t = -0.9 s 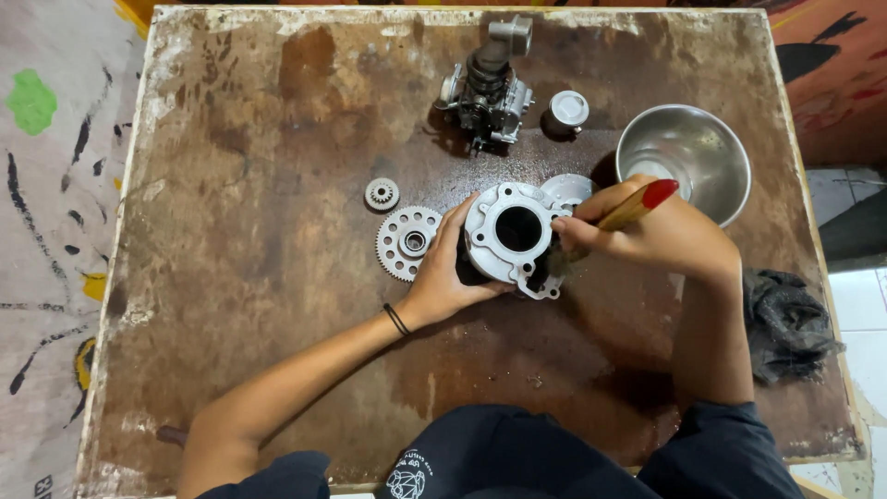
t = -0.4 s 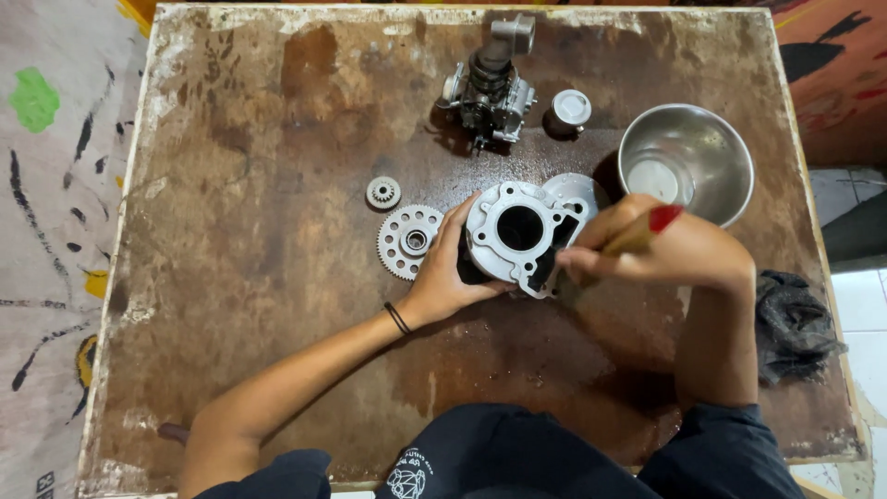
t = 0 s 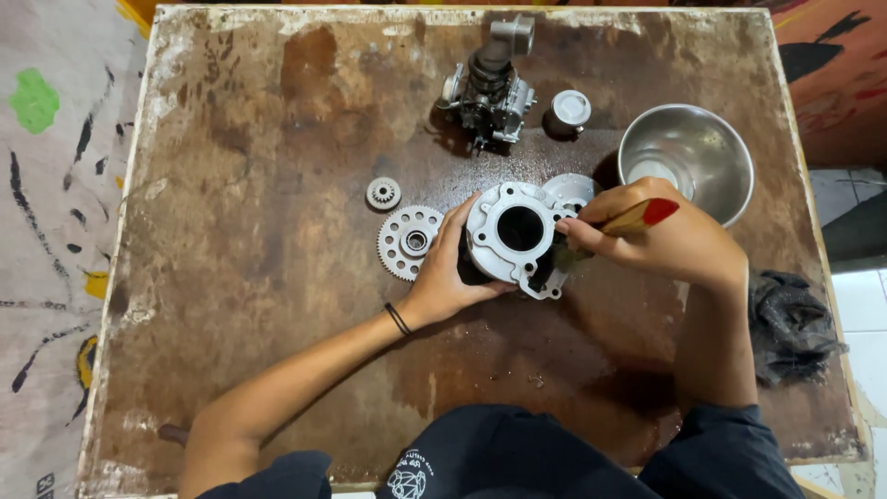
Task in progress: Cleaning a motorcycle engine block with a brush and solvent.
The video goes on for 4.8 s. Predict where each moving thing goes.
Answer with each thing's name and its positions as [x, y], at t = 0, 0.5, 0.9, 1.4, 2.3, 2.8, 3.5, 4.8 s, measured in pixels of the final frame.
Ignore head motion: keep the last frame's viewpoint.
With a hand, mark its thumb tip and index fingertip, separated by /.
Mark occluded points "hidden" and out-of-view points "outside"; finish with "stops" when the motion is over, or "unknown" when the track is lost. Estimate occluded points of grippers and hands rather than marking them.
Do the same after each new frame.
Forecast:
wooden paintbrush with red tip: [618, 226] [617, 238] [614, 219] [616, 207] [578, 237] [573, 228] [580, 223] [583, 215]
right hand: [561, 239]/[574, 242] [555, 254]/[564, 259] [560, 236]/[571, 241] [555, 216]/[561, 204] [537, 261]/[536, 239] [543, 245]/[548, 237] [545, 248]/[556, 238] [542, 245]/[560, 240]

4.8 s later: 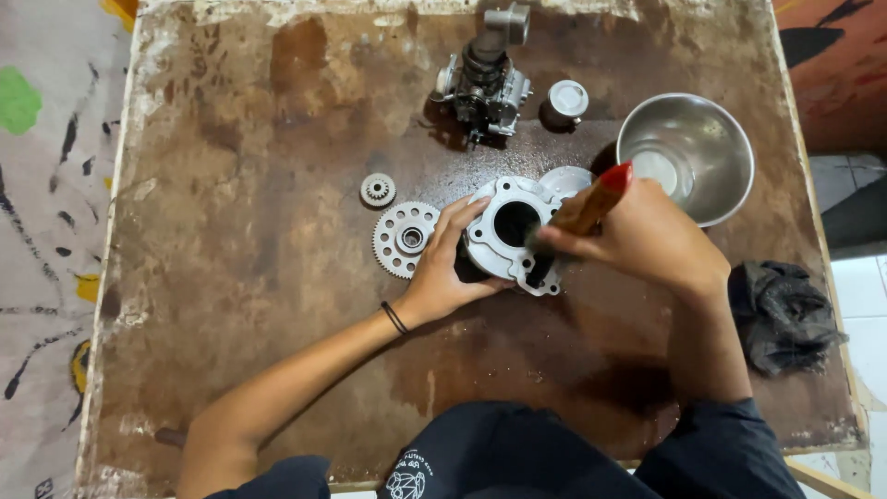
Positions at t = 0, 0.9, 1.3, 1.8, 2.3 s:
right hand: [541, 242]/[558, 237] [538, 251]/[553, 240] [542, 234]/[561, 227] [535, 259]/[551, 250] [540, 237]/[559, 228]

